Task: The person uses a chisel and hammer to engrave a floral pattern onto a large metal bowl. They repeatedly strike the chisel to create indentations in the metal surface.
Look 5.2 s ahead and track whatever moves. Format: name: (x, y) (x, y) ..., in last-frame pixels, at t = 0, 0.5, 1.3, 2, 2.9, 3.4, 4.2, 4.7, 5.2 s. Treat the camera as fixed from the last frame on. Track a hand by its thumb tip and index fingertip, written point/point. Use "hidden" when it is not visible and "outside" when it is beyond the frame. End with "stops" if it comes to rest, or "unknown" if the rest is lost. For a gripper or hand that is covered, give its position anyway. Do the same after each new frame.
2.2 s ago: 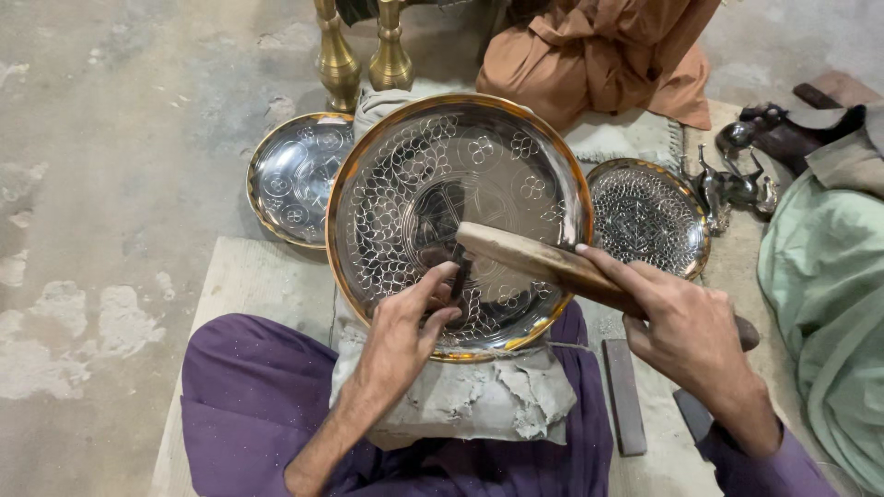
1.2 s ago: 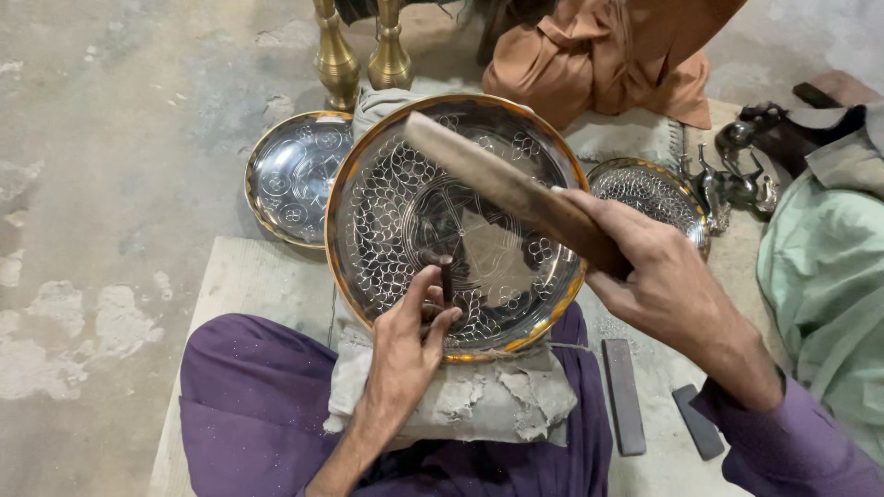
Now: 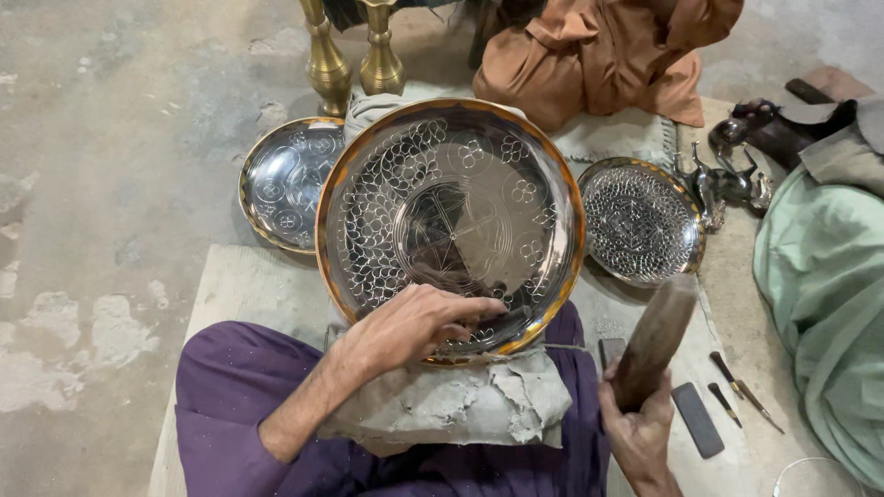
wooden mallet stick: (649, 352) (648, 378) (608, 312) (639, 338) (560, 273) (572, 195) (497, 202) (558, 207) (629, 285)
small dark chisel: (481, 316) (484, 303) (489, 305) (502, 324) (478, 293) (434, 282) (436, 287) (467, 291) (484, 308)
left hand: (460, 337)/(503, 301) (474, 328)/(488, 282) (469, 328)/(499, 293) (474, 335)/(510, 311) (460, 318)/(474, 275) (447, 308)/(427, 270) (450, 312)/(432, 274) (458, 318)/(466, 272) (457, 337)/(499, 291)
right hand: (605, 375)/(630, 347) (614, 397)/(636, 378) (580, 367)/(601, 352) (581, 368)/(594, 362) (598, 327)/(603, 281) (583, 272)/(594, 197) (548, 251)/(522, 177) (579, 283)/(581, 218) (597, 344)/(612, 309)

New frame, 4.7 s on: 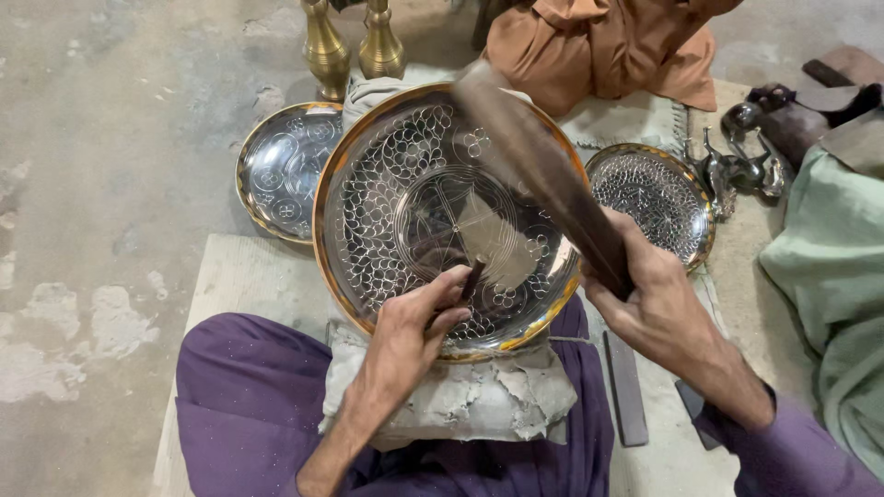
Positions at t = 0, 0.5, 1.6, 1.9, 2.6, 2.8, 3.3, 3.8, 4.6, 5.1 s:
wooden mallet stick: (564, 196) (636, 277) (612, 328) (660, 338) (599, 313) (579, 289) (546, 191) (516, 205) (495, 188) (548, 208)
small dark chisel: (470, 283) (487, 300) (494, 288) (508, 312) (499, 299) (485, 286) (455, 267) (432, 269) (433, 268) (469, 268)
left hand: (461, 310)/(468, 263) (459, 329)/(502, 283) (475, 315)/(506, 276) (480, 328)/(519, 301) (462, 316)/(506, 282) (466, 311)/(488, 267) (448, 294)/(446, 249) (448, 291)/(427, 254) (454, 291)/(431, 257) (465, 300)/(464, 255)
right hand: (585, 275)/(587, 208) (601, 336)/(617, 301) (604, 373)/(636, 340) (609, 362)/(630, 350) (616, 349)/(622, 321) (628, 327)/(617, 295) (591, 259)/(570, 199) (571, 240)/(537, 177) (562, 230)/(521, 155) (600, 260)/(590, 208)

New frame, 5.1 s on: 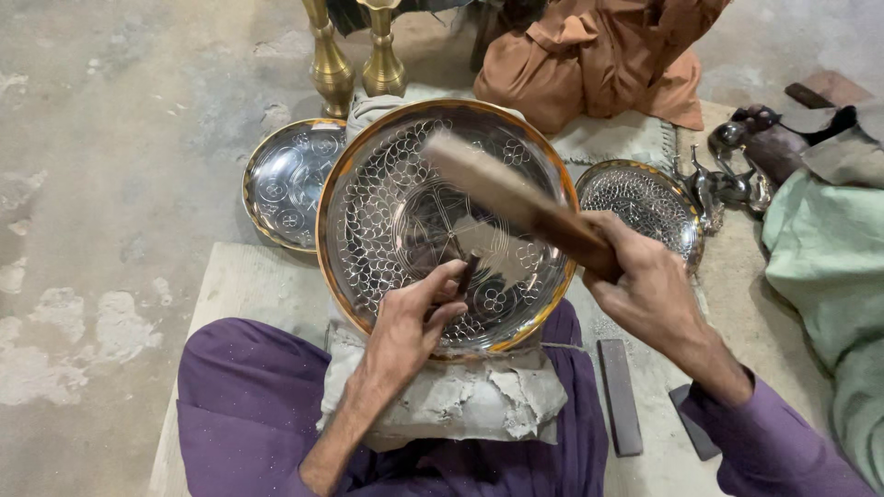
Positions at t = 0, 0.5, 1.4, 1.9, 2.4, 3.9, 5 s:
wooden mallet stick: (541, 218) (588, 253) (573, 326) (572, 290) (542, 244) (504, 224) (544, 228)
small dark chisel: (466, 276) (473, 288) (494, 306) (486, 289) (461, 273) (425, 282) (469, 270)
left hand: (461, 307)/(461, 264) (467, 313)/(479, 269) (475, 322)/(517, 297) (468, 308)/(498, 272) (440, 304)/(454, 254) (443, 292)/(417, 270) (464, 300)/(463, 253)
right hand: (591, 268)/(581, 218) (597, 304)/(599, 268) (595, 354)/(599, 328) (609, 322)/(610, 295) (592, 274)/(562, 222) (527, 222)/(480, 190) (598, 263)/(586, 224)

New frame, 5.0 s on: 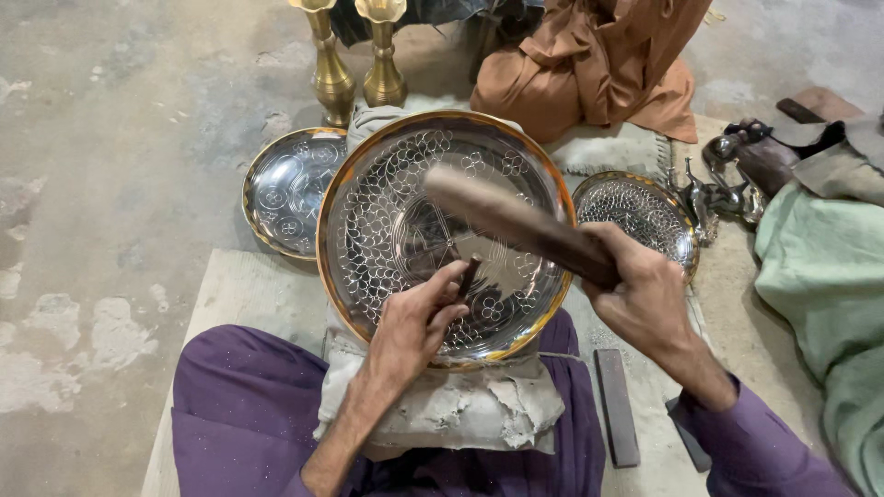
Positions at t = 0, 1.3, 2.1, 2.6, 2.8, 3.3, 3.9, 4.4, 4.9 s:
wooden mallet stick: (541, 237) (565, 313) (516, 247) (467, 243) (460, 227) (488, 237) (501, 227) (517, 232) (550, 194)
small dark chisel: (467, 279) (491, 299) (437, 280) (422, 291) (423, 287) (422, 290) (442, 278) (451, 277) (441, 270)
left hand: (462, 309)/(461, 262) (464, 307)/(507, 288) (447, 298)/(430, 255) (441, 302)/(417, 270) (443, 298)/(420, 277) (442, 298)/(419, 284) (456, 295)/(440, 260) (452, 304)/(445, 260) (443, 293)/(437, 251)
right hand: (595, 272)/(583, 234) (591, 354)/(594, 322) (576, 266)/(534, 219) (545, 258)/(494, 217) (530, 251)/(482, 190) (530, 232)/(476, 201) (563, 227)/(519, 197) (578, 247)/(546, 206) (578, 249)/(584, 191)

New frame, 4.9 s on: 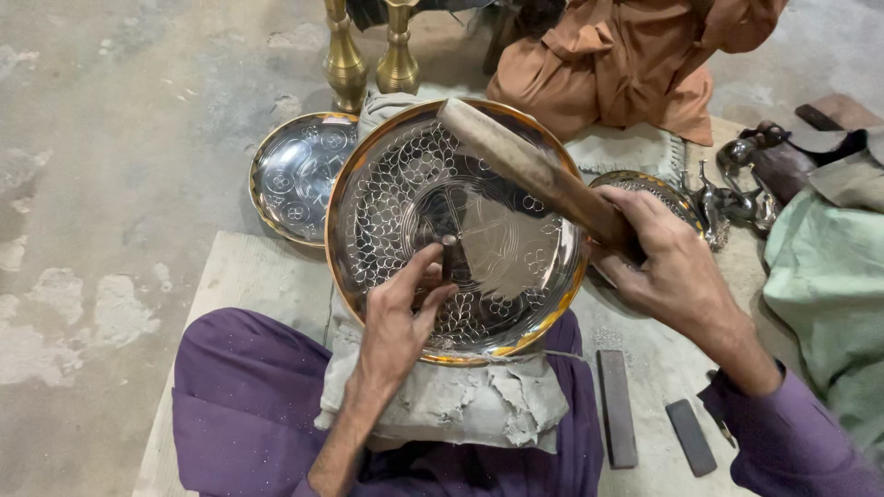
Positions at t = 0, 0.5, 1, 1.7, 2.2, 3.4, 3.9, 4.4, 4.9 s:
wooden mallet stick: (564, 191) (587, 184) (516, 182) (526, 227) (507, 221) (481, 218) (518, 214) (571, 227) (642, 311)
small dark chisel: (447, 262) (468, 263) (441, 264) (428, 276) (416, 281) (426, 275) (437, 273) (448, 275) (471, 274)
left hand: (448, 287)/(445, 243) (461, 292)/(468, 244) (449, 280)/(440, 247) (453, 288)/(428, 272) (441, 287)/(412, 277) (450, 285)/(424, 270) (452, 284)/(429, 256) (455, 289)/(443, 255) (462, 303)/(481, 250)
right hand: (589, 248)/(598, 189) (610, 261)/(609, 182) (570, 227)/(540, 146) (535, 233)/(488, 191) (544, 209)/(475, 185) (510, 211)/(461, 170) (553, 208)/(504, 179) (616, 247)/(572, 196) (604, 348)/(624, 326)

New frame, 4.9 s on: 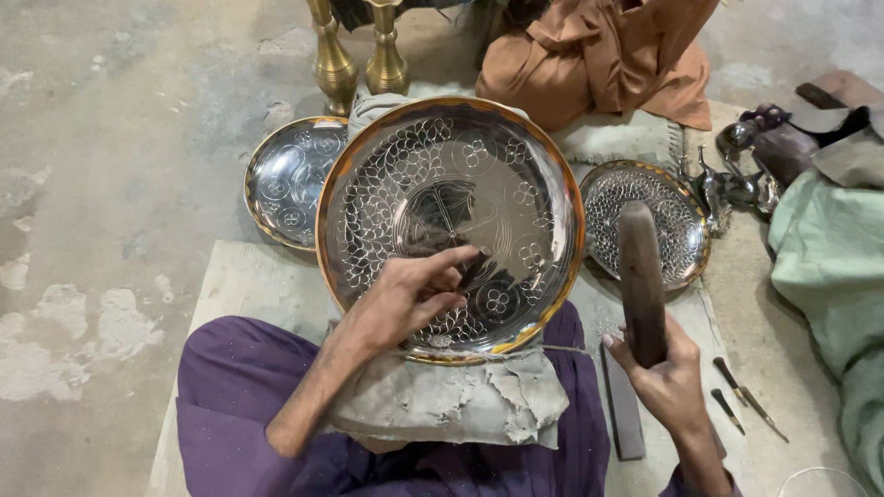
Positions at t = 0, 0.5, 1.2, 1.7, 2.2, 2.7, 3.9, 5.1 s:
wooden mallet stick: (644, 301) (637, 321) (625, 307) (595, 311) (649, 335) (602, 327) (526, 204) (568, 242)
small dark chisel: (468, 272) (491, 294) (482, 282) (491, 286) (494, 300) (484, 284) (426, 281) (456, 280)
left hand: (461, 301)/(478, 247) (472, 316)/(507, 284) (469, 307)/(492, 258) (471, 313)/(502, 268) (473, 320)/(508, 288) (463, 306)/(488, 264) (441, 306)/(423, 267) (452, 312)/(449, 265)
right hand: (607, 340)/(626, 317) (606, 338)/(624, 328) (618, 340)/(631, 311) (610, 347)/(616, 310) (601, 356)/(615, 344) (625, 370)/(630, 334) (573, 249)/(541, 165) (592, 290)/(582, 210)

